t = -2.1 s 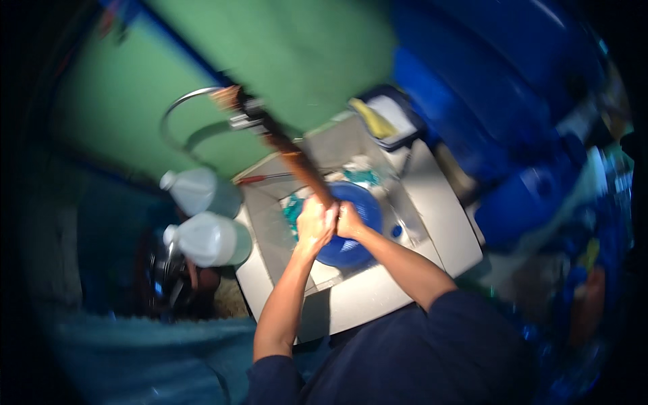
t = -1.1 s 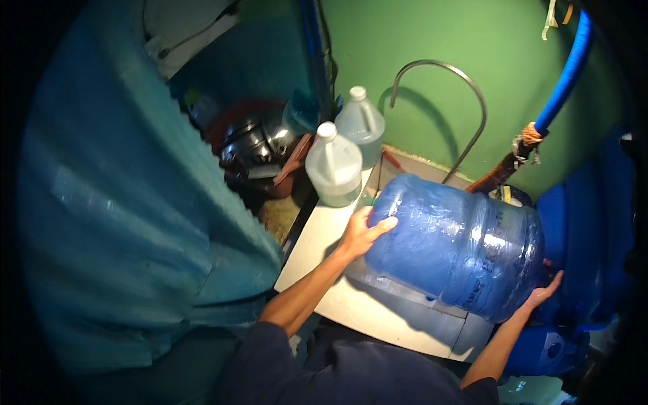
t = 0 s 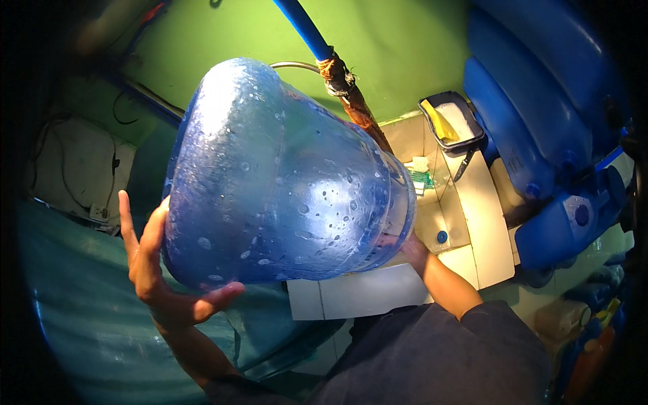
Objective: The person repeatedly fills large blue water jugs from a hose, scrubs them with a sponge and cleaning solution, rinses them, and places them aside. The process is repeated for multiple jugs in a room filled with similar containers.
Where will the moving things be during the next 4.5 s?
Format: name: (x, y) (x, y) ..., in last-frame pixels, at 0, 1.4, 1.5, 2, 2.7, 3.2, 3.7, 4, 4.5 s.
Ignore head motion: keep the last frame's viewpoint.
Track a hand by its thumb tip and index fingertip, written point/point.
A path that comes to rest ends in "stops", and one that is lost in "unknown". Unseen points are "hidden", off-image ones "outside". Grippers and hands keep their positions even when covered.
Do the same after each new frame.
large translucent blue water jug: (286, 184) (306, 193) (317, 220) (398, 209) (395, 201) (392, 201) (399, 203) stops
blue hose with brown cloth-wrapped end: (351, 99) (351, 99) (351, 99) (351, 99) (349, 102) (349, 109) (340, 110) stops
left hand: (246, 285)/(172, 203) (283, 326)/(226, 237) (260, 334)/(229, 238) (349, 195)/(325, 177) (326, 135)/(336, 119) (351, 163)/(359, 152) (385, 167)/(371, 159) (384, 169)/(379, 161) (376, 166)/(370, 165)
right hand: (396, 204)/(379, 201) (383, 207)/(366, 205) (396, 209)/(381, 209) (414, 200)/(420, 189) (360, 186)/(371, 170) (359, 188)/(371, 168) (365, 186)/(370, 179) (366, 198)/(366, 185) (360, 183)/(366, 172)

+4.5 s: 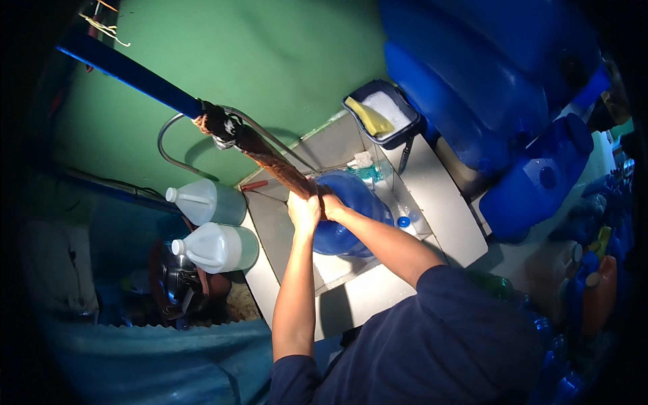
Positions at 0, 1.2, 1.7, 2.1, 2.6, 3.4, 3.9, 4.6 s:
large translucent blue water jug: (347, 214) (350, 212) (350, 211) (350, 212) (350, 212) (350, 212) (349, 213) (357, 227)
right hand: (302, 202)/(305, 189) (305, 195)/(309, 191) (308, 190)/(309, 192) (306, 189)/(309, 191) (303, 195)/(306, 190) (305, 191)/(307, 191) (310, 195)/(309, 193) (457, 140)/(433, 120)

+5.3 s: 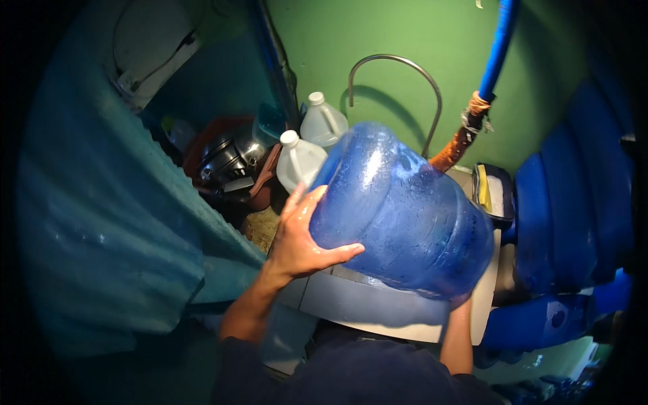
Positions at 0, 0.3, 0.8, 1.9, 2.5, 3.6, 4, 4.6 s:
large translucent blue water jug: (400, 218) (370, 185) (366, 157) (346, 140) (363, 186) (421, 245) (409, 236) (411, 237)
blue hose with brown cloth-wrapped end: (462, 140) (462, 140) (462, 140) (462, 140) (462, 140) (462, 143) (495, 145) (482, 146)
left hand: (354, 248)/(329, 194) (347, 251)/(344, 148) (326, 252)/(346, 93) (237, 238)/(207, 1) (319, 303)/(368, 135) (407, 176)/(413, 172) (409, 139)/(410, 134) (413, 194)/(415, 189)
right hand: (486, 258)/(474, 250) (436, 243)/(419, 235) (417, 233)/(398, 224) (400, 232)/(384, 223) (390, 240)/(364, 232) (405, 228)/(419, 220) (392, 204)/(405, 198) (392, 204)/(405, 193)

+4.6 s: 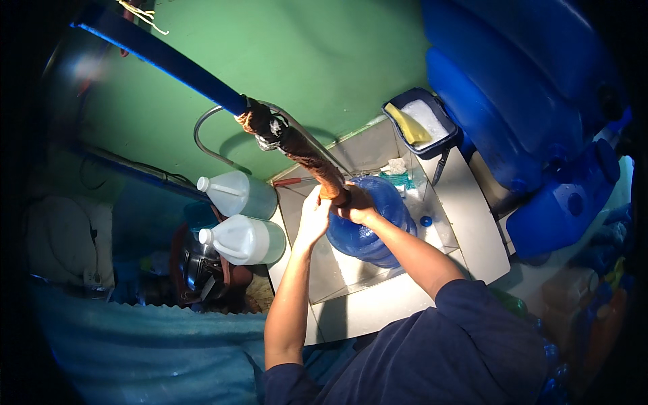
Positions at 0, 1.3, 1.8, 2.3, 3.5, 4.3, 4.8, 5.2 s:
large translucent blue water jug: (371, 222) (377, 220) (373, 230) (405, 223) (264, 318) stops
blue hose with brown cloth-wrapped end: (297, 147) (291, 148) (315, 149) (301, 149) stops
small blue jug cap: (426, 221) (426, 221) (426, 221) (426, 221) (426, 221) (396, 218) (373, 215) (370, 215)
left hand: (333, 195)/(334, 186) (346, 193)/(343, 186) (334, 182)/(324, 172) (336, 254)/(326, 239) (262, 376)/(212, 364) (243, 386)/(197, 380) (255, 379)/(208, 376) (264, 378)/(213, 372)
right hand: (332, 208)/(337, 189) (336, 203)/(340, 194) (355, 220)/(358, 203) (513, 132)/(497, 117) (341, 269)/(346, 275) (417, 238)/(418, 234) (367, 218)/(368, 220) (370, 217)/(370, 216)

